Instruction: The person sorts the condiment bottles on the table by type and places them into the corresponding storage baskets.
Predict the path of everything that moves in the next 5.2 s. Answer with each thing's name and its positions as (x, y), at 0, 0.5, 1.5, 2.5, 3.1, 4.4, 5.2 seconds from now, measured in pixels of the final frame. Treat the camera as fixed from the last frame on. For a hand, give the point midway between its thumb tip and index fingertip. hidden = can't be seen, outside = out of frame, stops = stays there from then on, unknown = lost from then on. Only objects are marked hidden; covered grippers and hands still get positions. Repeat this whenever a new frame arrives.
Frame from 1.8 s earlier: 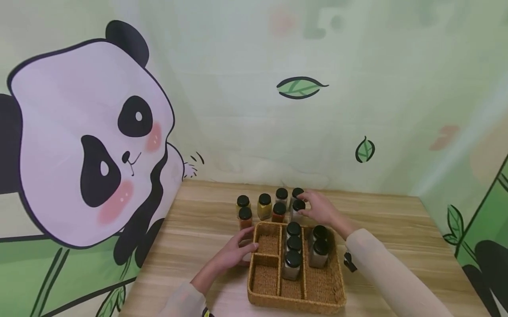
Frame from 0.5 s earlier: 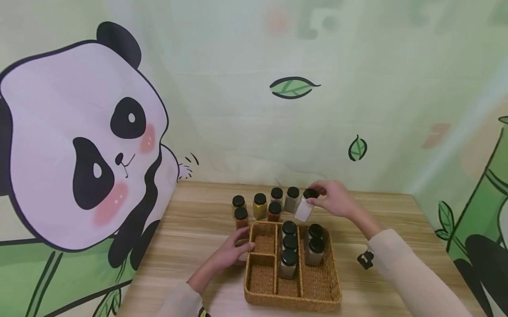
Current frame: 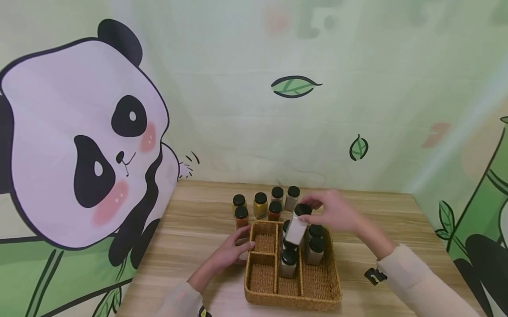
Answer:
white spice jar with black lid: (298, 225) (295, 254) (288, 281) stops
right hand: (293, 209) (289, 235) (280, 269) (279, 269) (292, 251) (293, 189) (287, 193)

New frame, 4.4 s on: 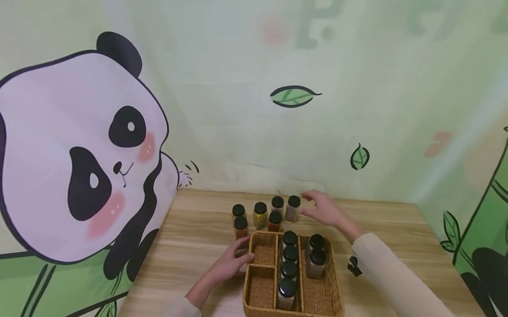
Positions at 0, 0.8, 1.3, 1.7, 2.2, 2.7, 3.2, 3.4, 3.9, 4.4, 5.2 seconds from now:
gray spice jar with black lid: (292, 208) (294, 213) (299, 213) (306, 204) (317, 209) (321, 238) (324, 262) (323, 270) (320, 279) stops
right hand: (293, 198) (287, 202) (293, 200) (302, 191) (312, 194) (314, 220) (317, 243) (315, 251) (313, 263) (313, 265) (329, 234)

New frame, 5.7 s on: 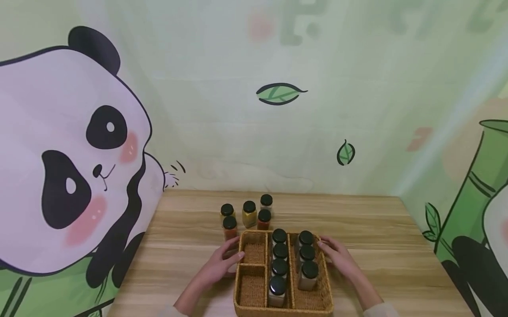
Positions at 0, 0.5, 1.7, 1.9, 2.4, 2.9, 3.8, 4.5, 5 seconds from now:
red spice jar with black lid: (230, 228) (230, 228) (230, 228) (230, 228) (227, 229) (237, 227) (253, 242) stops
left hand: (239, 237) (240, 238) (230, 216) (230, 217) (229, 217) (240, 214) (254, 227) (250, 220) (226, 199)

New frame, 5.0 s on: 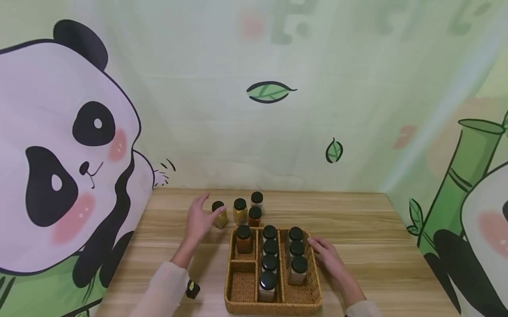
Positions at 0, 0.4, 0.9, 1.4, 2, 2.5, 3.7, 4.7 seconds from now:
yellow spice jar with black lid: (219, 214) (219, 213) (217, 215) (222, 224) (237, 265) (244, 273) (246, 273) (248, 272)
left hand: (217, 197) (221, 203) (219, 204) (224, 214) (239, 251) (245, 259) (248, 259) (236, 199)

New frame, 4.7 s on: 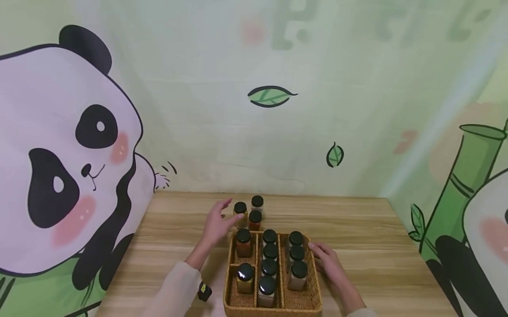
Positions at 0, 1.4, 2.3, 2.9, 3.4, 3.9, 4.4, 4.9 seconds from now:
yellow spice jar with black lid: (240, 214) (236, 208) (243, 260) (247, 286) (240, 286) (243, 294) stops
left hand: (236, 202) (237, 197) (245, 245) (251, 273) (243, 275) (247, 284) (248, 287) (254, 275)

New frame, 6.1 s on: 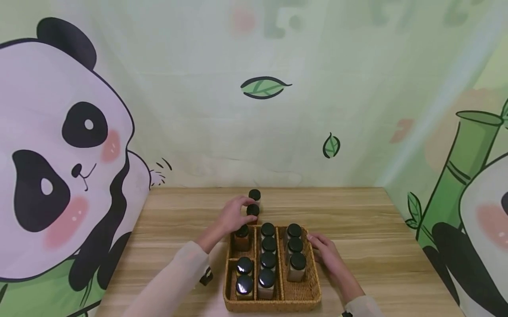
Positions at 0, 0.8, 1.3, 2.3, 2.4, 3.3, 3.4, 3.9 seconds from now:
red spice jar with black lid: (252, 214) (249, 208) (244, 207) (241, 244) stops
left hand: (254, 206) (250, 197) (246, 195) (243, 234) (243, 235) (242, 240) (241, 240) (251, 205)

